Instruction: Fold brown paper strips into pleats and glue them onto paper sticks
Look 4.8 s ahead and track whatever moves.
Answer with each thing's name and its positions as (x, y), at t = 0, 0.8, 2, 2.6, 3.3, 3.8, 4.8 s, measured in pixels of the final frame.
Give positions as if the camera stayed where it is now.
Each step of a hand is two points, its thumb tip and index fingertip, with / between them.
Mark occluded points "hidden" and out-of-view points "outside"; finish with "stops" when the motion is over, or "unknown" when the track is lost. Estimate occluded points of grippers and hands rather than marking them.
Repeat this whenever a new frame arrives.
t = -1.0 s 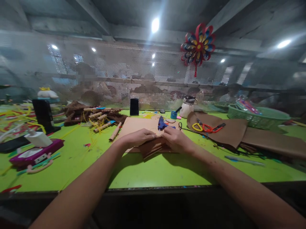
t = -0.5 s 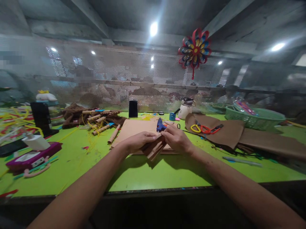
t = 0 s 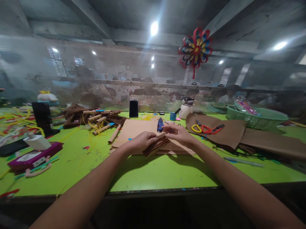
pleated brown paper strip: (156, 144) (159, 139) (161, 141) (162, 143) (161, 144) (160, 145) (160, 142)
left hand: (160, 139)/(159, 144) (158, 138)/(158, 139) (154, 140)/(156, 141) (155, 140)/(157, 141) (152, 141)/(153, 143) (159, 141)/(157, 143) (154, 140)/(150, 144)
right hand: (166, 136)/(162, 130) (166, 139)/(165, 138) (167, 136)/(166, 138) (165, 140)/(163, 141) (165, 141)/(164, 143) (162, 141)/(165, 144) (170, 139)/(169, 142)

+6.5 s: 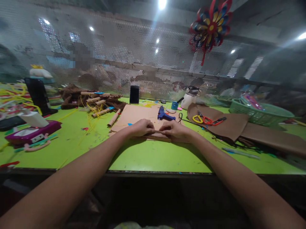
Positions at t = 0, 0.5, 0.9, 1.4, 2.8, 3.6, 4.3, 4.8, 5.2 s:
pleated brown paper strip: (157, 134) (157, 135) (157, 134) (157, 134) (151, 134) (158, 127) (161, 122) stops
left hand: (155, 131)/(154, 133) (156, 132)/(155, 133) (147, 133)/(153, 135) (142, 136)/(151, 136) (155, 126)/(154, 132) (159, 127)/(159, 130) (159, 121)/(154, 123) (159, 121)/(156, 123) (158, 124)/(156, 125)
right hand: (162, 133)/(159, 134) (160, 133)/(160, 134) (164, 133)/(161, 133) (170, 134)/(162, 134) (161, 129)/(156, 127) (165, 123)/(163, 123) (168, 121)/(166, 119) (168, 123)/(167, 122) (168, 123)/(168, 123)

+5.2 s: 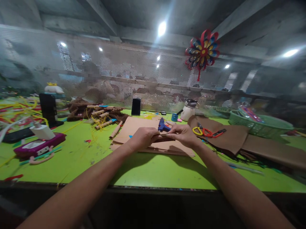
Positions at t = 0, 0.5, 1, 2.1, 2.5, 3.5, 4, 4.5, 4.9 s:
pleated brown paper strip: (162, 137) (162, 136) (163, 139) (167, 141) (166, 144) (159, 146) stops
left hand: (160, 137)/(157, 138) (157, 137)/(154, 140) (161, 138)/(161, 140) (159, 145)/(157, 147) (163, 154)/(167, 157) (155, 144)/(155, 144) (156, 145)/(156, 145) (152, 144)/(155, 145) (149, 144)/(155, 146)
right hand: (168, 136)/(168, 136) (170, 133)/(170, 135) (165, 137)/(165, 139) (177, 142)/(167, 132) (170, 147)/(165, 145) (164, 146)/(162, 145) (160, 146)/(160, 145) (166, 146)/(165, 146) (169, 146)/(166, 147)

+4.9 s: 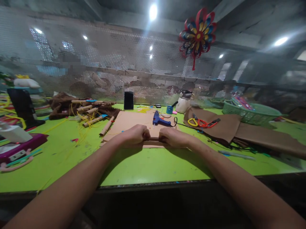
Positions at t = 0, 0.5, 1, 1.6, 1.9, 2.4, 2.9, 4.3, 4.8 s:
pleated brown paper strip: (153, 141) (153, 140) (154, 140) (151, 140) (151, 141) (151, 139) (152, 141) (152, 137) (146, 138)
left hand: (143, 140)/(149, 141) (142, 139)/(148, 141) (143, 140)/(148, 140) (146, 141)/(146, 142) (143, 141)/(146, 142) (152, 140)/(146, 141) (147, 141)/(146, 142) (143, 135)/(146, 135) (149, 131)/(141, 139)
right hand: (164, 140)/(161, 141) (163, 142)/(161, 141) (164, 142)/(161, 142) (156, 140)/(157, 141) (160, 141)/(158, 142) (154, 139)/(157, 140) unknown

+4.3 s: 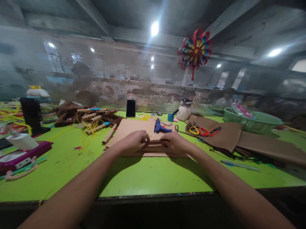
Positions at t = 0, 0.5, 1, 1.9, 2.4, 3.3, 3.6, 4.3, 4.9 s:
pleated brown paper strip: (154, 145) (148, 146) (147, 146) (152, 141) (152, 142) (155, 141) (155, 141) (157, 140) (156, 136)
left hand: (146, 143)/(148, 143) (152, 139)/(144, 147) (152, 141)/(151, 147) (156, 141)/(155, 143) (154, 142)/(154, 143) (156, 140)/(156, 142) (150, 142)/(151, 142) (153, 141)/(152, 143) (150, 136)/(149, 137)
right hand: (164, 143)/(163, 146) (160, 144)/(157, 142) (160, 141)/(155, 139) (158, 141)/(156, 138) (158, 144)/(154, 141) (159, 138)/(158, 139) (162, 138)/(161, 140) (162, 140)/(160, 141) (165, 136)/(162, 137)

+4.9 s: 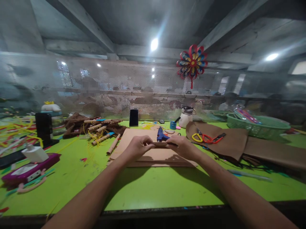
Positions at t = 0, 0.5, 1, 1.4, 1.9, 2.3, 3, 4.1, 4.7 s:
pleated brown paper strip: (160, 145) (160, 149) (159, 153) (159, 154) (162, 153) (167, 151) (163, 157) (160, 160) (161, 160)
left hand: (153, 146)/(153, 146) (157, 150)/(156, 150) (158, 153)/(155, 157) (157, 152)/(153, 157) (155, 152)/(153, 156) (159, 156)/(159, 161) (155, 140)/(158, 143) (154, 159)/(156, 160) (153, 159)/(154, 160)
right hand: (168, 145)/(165, 146) (164, 150)/(165, 153) (163, 152)/(165, 155) (165, 151)/(168, 154) (171, 150)/(168, 152) (179, 151)/(166, 140) (166, 156)/(164, 157) (165, 159)/(163, 159) (171, 158)/(168, 160)

